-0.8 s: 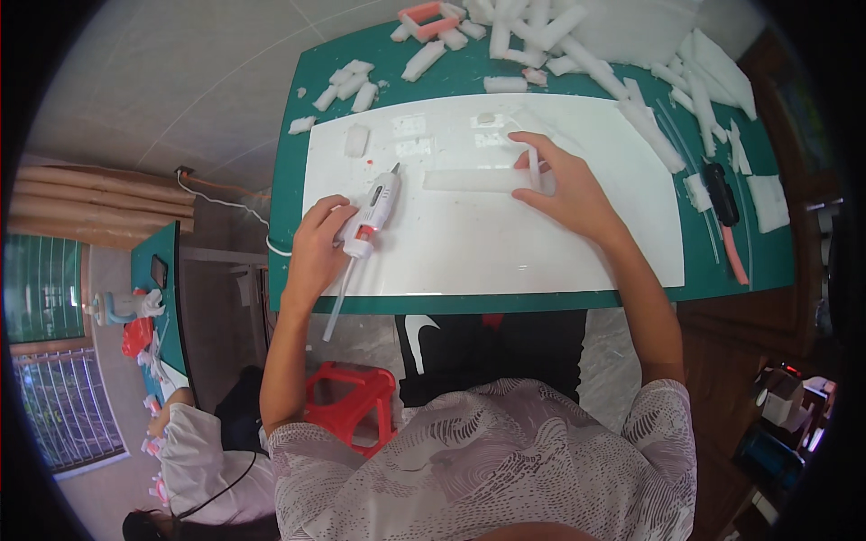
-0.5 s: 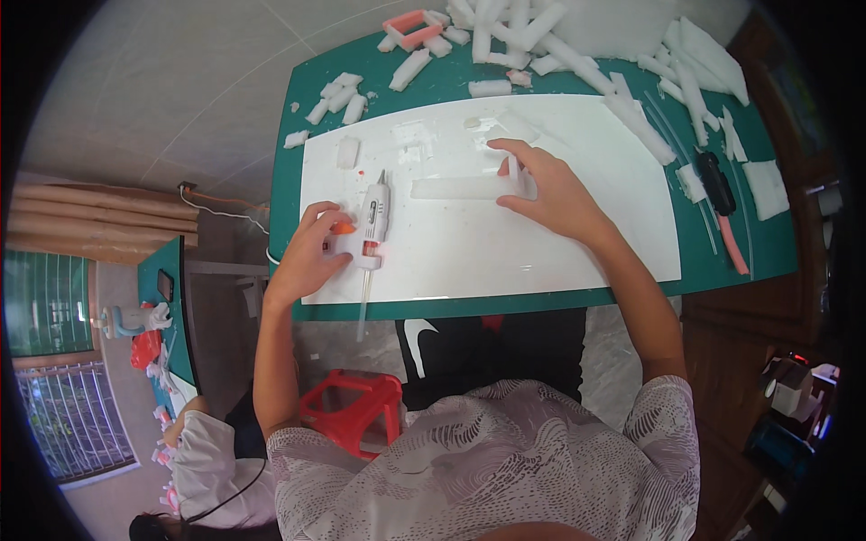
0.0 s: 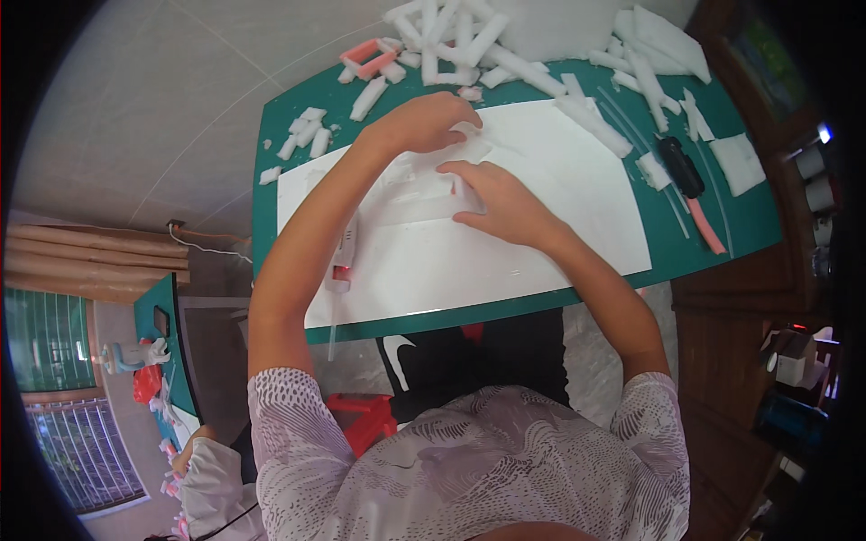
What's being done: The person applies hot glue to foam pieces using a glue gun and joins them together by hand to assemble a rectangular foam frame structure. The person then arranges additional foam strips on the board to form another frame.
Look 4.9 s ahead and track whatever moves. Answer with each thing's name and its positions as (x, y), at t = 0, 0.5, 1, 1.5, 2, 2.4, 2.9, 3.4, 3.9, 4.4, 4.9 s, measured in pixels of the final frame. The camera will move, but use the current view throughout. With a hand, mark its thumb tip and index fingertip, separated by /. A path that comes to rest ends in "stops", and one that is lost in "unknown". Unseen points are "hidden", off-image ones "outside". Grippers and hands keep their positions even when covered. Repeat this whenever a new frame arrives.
long white foam strip with upright end: (422, 208) (424, 210) (423, 205) (447, 247) (468, 267) stops
short white foam block: (467, 134) (456, 107) (321, 200) (347, 283) (390, 296) (392, 289) (394, 286) (401, 282) (405, 281) (407, 276) (407, 274)
left hand: (454, 135)/(468, 125) (452, 115)/(452, 105) (319, 227)/(321, 183) (367, 295)/(352, 268) (402, 310)/(388, 281) (405, 301)/(390, 274) (407, 300)/(394, 275) (414, 297)/(401, 273) (417, 296)/(404, 272) (421, 294)/(404, 266) (428, 297)/(402, 257)
right hand: (463, 218)/(445, 171) (463, 220)/(444, 174) (463, 214)/(451, 159) (492, 255)/(483, 197) (514, 272)/(504, 211) (513, 274)/(504, 212) (513, 274)/(503, 214) (513, 273)/(503, 225) (510, 272)/(497, 212) (513, 277)/(503, 208) (517, 282)/(510, 204)

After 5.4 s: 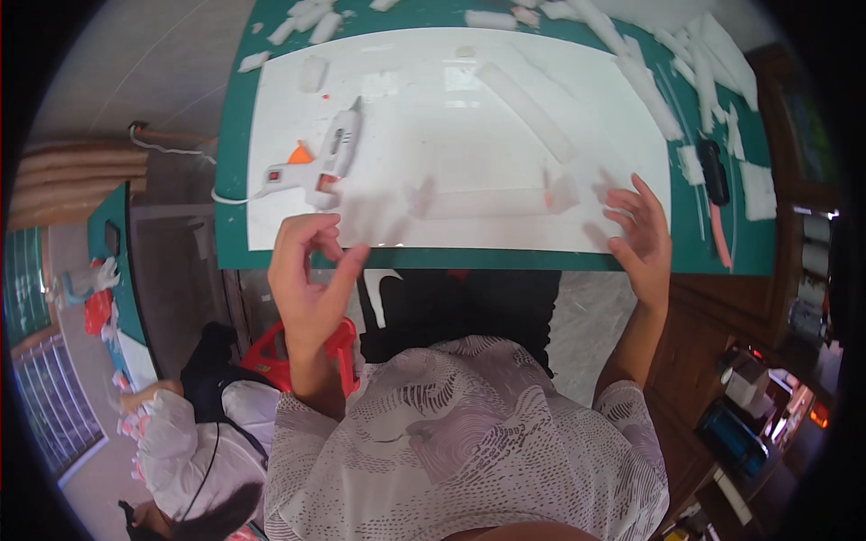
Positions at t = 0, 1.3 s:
white hot glue gun: (336, 151) (364, 174)
left hand: (359, 249)/(333, 212) (336, 226)/(347, 179)
right hand: (603, 241)/(628, 172) (549, 215)/(555, 178)

